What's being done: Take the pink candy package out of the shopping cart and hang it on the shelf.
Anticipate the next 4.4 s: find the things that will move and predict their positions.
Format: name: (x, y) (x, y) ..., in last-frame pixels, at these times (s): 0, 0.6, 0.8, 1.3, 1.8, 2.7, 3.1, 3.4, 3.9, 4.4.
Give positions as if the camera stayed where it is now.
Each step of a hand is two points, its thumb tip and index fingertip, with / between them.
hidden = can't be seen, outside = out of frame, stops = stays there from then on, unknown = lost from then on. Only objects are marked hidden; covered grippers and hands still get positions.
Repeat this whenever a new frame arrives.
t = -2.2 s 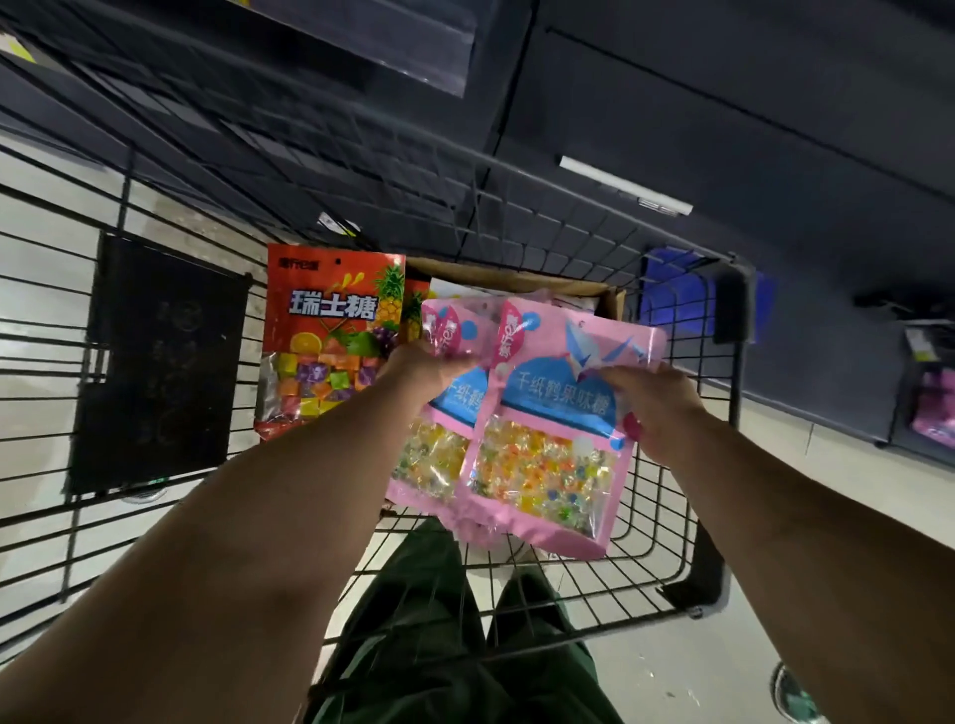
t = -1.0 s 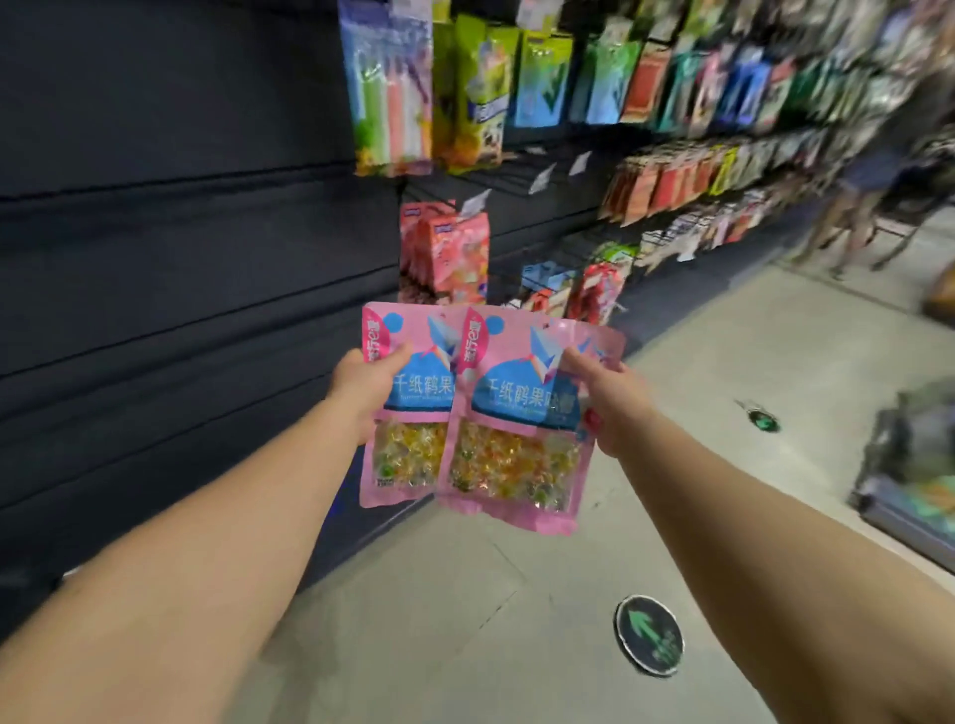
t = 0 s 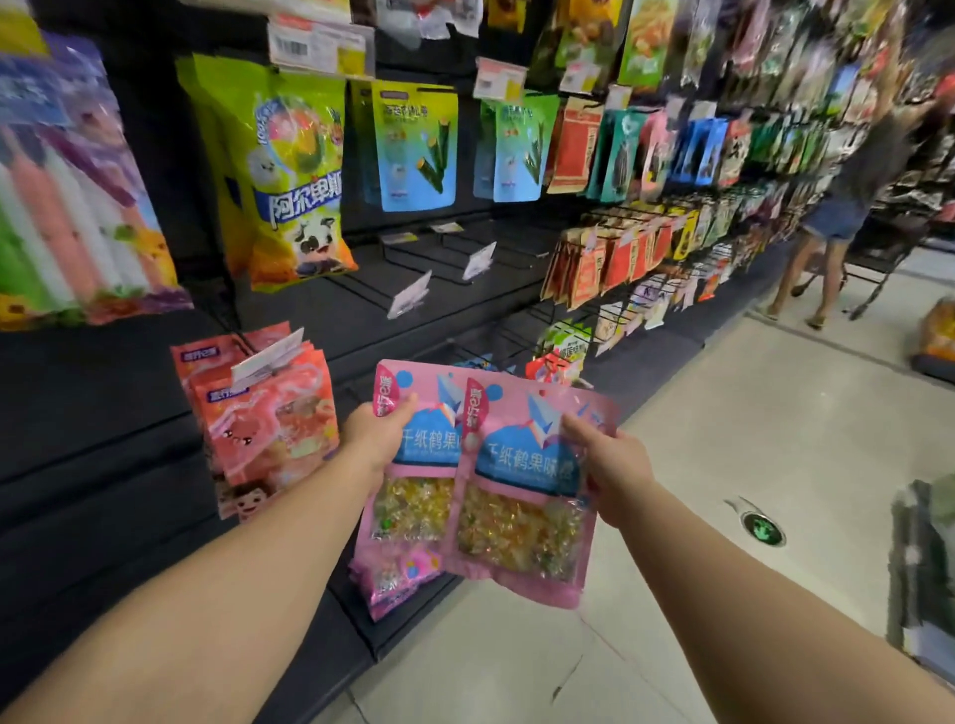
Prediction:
pink candy bag: (528, 485) (531, 435) (486, 430) (433, 386) (428, 367) hidden hidden hidden hidden hidden
pink candy bag: (421, 463) (440, 449) (396, 460) (353, 457) (393, 434) (430, 369) (431, 367) (425, 362) (412, 342) hidden
left hand: (417, 393)/(411, 412) (417, 385)/(388, 416) (358, 407)/(348, 427) (304, 415)/(300, 429) (343, 407)/(343, 410) (382, 344)/(378, 363) (389, 339)/(383, 358) (390, 327)/(368, 364) (367, 432)/(348, 448) outside
right hand: (555, 418)/(562, 428) (528, 368)/(530, 384) (486, 368)/(493, 378) (428, 334)/(433, 346) (413, 325)/(425, 331) (430, 304)/(428, 326) (427, 310)/(424, 320) (420, 314)/(427, 319) (382, 429)/(374, 432) outside

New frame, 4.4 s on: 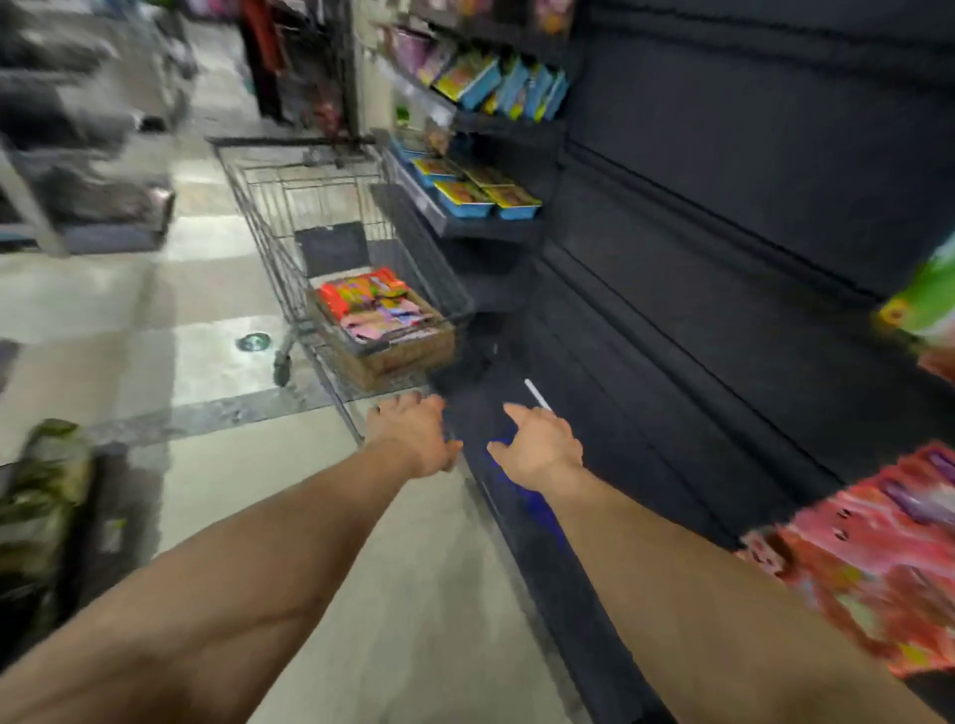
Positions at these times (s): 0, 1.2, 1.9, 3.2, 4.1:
pink candy bag: (380, 318) (380, 318) (388, 314) (411, 273) (532, 640)
pink candy bag: hidden (394, 317) (394, 317) (402, 231) (604, 524)
left hand: (464, 437)/(440, 401) (362, 263)/(357, 250) (378, 308)/(376, 313) (427, 232)/(425, 245) (646, 505)/(659, 519)
right hand: (489, 439)/(507, 399) (402, 265)/(417, 261) (397, 308)/(416, 321) (432, 265)/(437, 269) (575, 658)/(575, 723)

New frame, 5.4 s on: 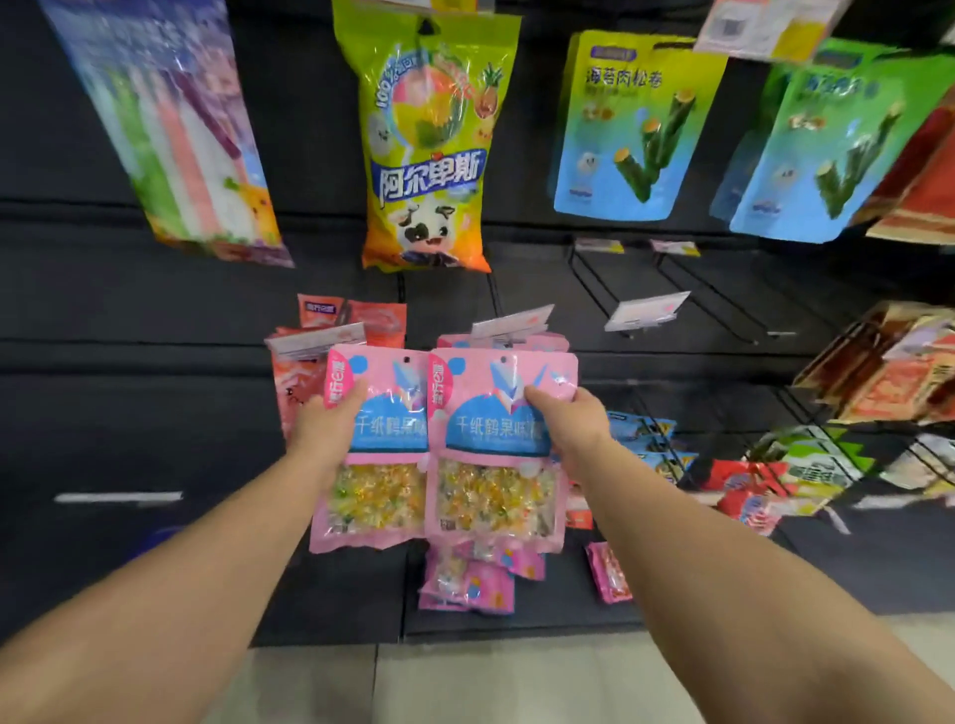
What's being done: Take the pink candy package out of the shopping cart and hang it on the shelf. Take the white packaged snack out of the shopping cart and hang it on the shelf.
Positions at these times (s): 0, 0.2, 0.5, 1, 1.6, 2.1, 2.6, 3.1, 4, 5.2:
pink candy bag: (500, 448) (500, 438) (509, 436) (513, 429) (524, 412) (515, 423) (515, 419) (513, 349) hidden hidden
pink candy bag: (376, 448) (367, 457) (379, 460) (377, 473) (418, 469) (429, 473) (434, 474) (475, 451) (501, 403) hidden
left hand: (364, 379)/(362, 396) (339, 389)/(337, 416) (353, 398)/(350, 419) (338, 412)/(337, 434) (382, 409)/(380, 423) (393, 412)/(392, 423) (399, 412)/(397, 425) (447, 395)/(445, 410) (483, 359)/(438, 386) outside
right hand: (524, 391)/(536, 398) (521, 376)/(531, 385) (533, 364)/(544, 385) (536, 365)/(545, 387) (541, 355)/(546, 375) (529, 362)/(536, 385) (532, 355)/(540, 380) (535, 372)/(526, 395) (534, 369)/(560, 374) outside

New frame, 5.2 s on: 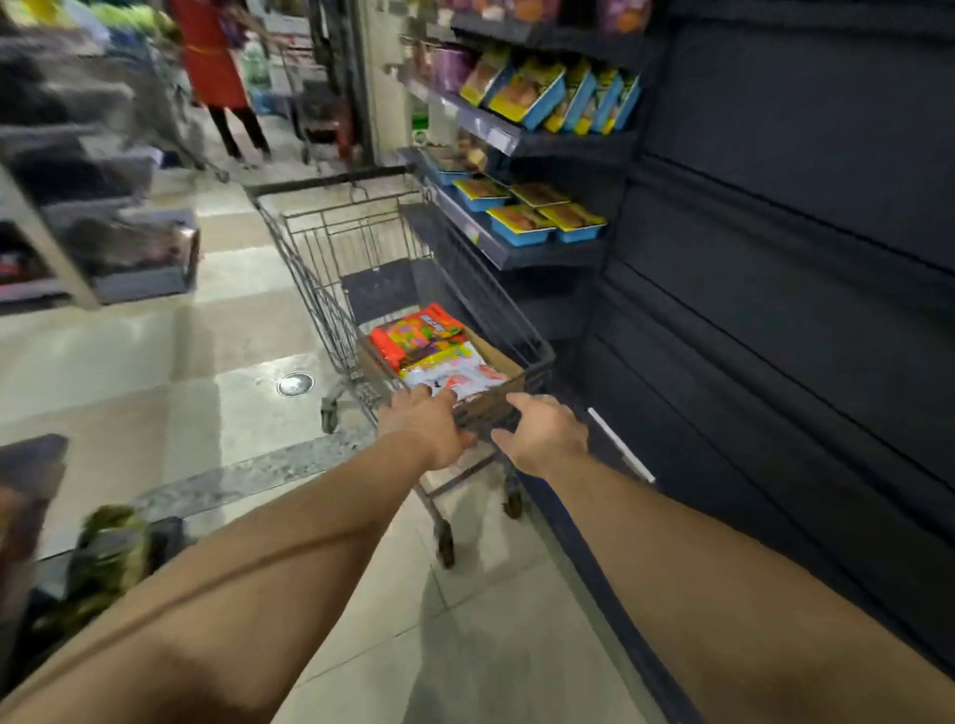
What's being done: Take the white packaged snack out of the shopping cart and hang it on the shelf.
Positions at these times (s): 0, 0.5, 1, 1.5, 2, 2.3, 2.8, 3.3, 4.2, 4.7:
White Rabbit candy bag: (466, 381) (466, 381) (466, 381) (466, 381) (446, 382) (445, 371) (453, 371) (459, 393) (457, 385) (539, 373)
White Rabbit candy bag: hidden hidden (486, 371) (486, 371) (486, 371) (486, 371) (486, 371) (485, 373) (454, 358) (530, 342)
left hand: (477, 428)/(451, 396) (401, 355)/(383, 338) (432, 324)/(416, 319) (421, 355)/(416, 353) (431, 373)/(418, 381) (431, 359)/(428, 361) (460, 338)/(463, 349) (479, 360)/(469, 369) (450, 358)/(465, 358) (542, 330)/(549, 340)
right hand: (495, 427)/(510, 395) (451, 351)/(464, 337) (478, 308)/(490, 305) (469, 349)/(479, 353) (455, 372)/(467, 377) (451, 362)/(464, 364) (459, 354)/(461, 356) (475, 374)/(473, 380) (479, 362)/(477, 369) (557, 343)/(550, 348)

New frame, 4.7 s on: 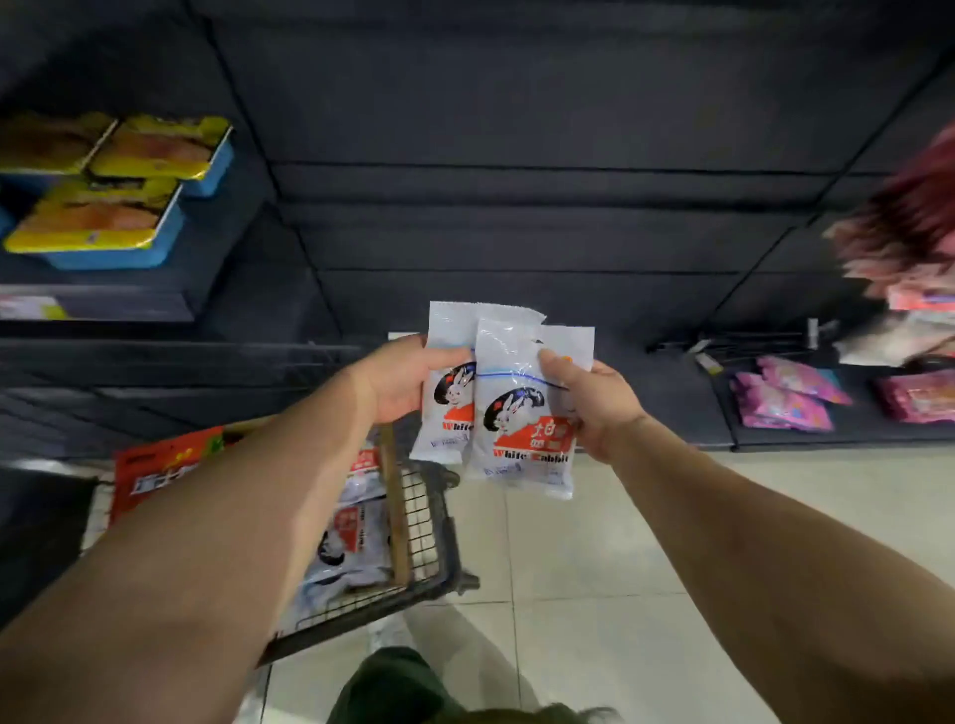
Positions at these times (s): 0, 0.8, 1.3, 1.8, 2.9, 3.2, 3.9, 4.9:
White Rabbit candy bag: (528, 408) outside outside outside outside outside hidden hidden
White Rabbit candy bag: (454, 384) outside outside outside outside outside outside outside
left hand: (469, 359)/(481, 358) outside outside outside outside outside outside outside
right hand: (536, 361)/(540, 376) outside outside outside outside outside outside outside

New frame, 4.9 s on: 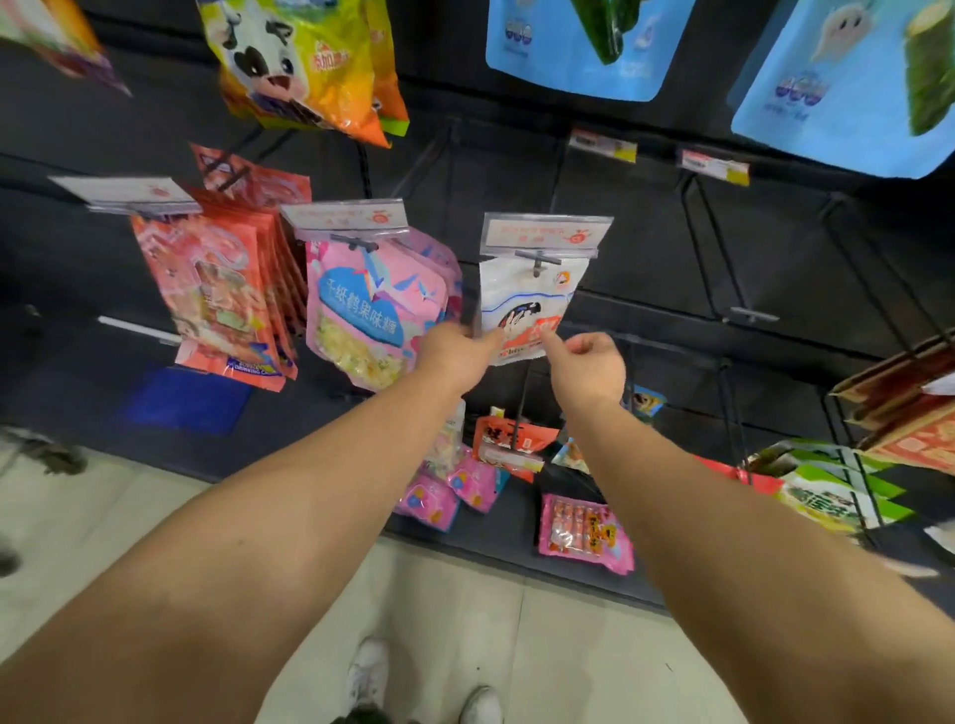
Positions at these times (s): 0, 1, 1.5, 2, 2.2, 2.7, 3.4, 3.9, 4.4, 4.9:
left hand: (503, 329)/(486, 339) outside outside outside outside outside outside outside outside outside
right hand: (545, 330)/(563, 348) outside outside outside outside outside outside outside outside outside

